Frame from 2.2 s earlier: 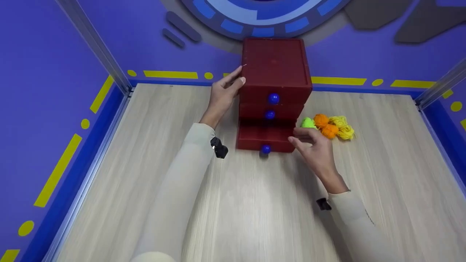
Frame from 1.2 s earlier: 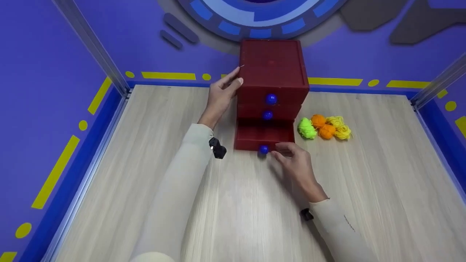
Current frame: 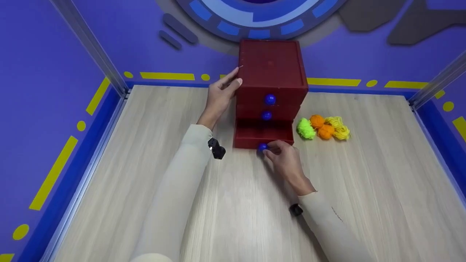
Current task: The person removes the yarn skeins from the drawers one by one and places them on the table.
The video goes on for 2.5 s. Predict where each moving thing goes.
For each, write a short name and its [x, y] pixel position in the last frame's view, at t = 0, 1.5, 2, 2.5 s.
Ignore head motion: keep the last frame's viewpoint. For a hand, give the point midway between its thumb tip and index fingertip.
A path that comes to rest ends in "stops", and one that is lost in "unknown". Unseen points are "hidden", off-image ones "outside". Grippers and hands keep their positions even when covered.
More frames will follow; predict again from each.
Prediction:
dark red drawer with blue knob: [264, 140] [264, 127] stops
right hand: [268, 152] [269, 137] [269, 134] [269, 133]

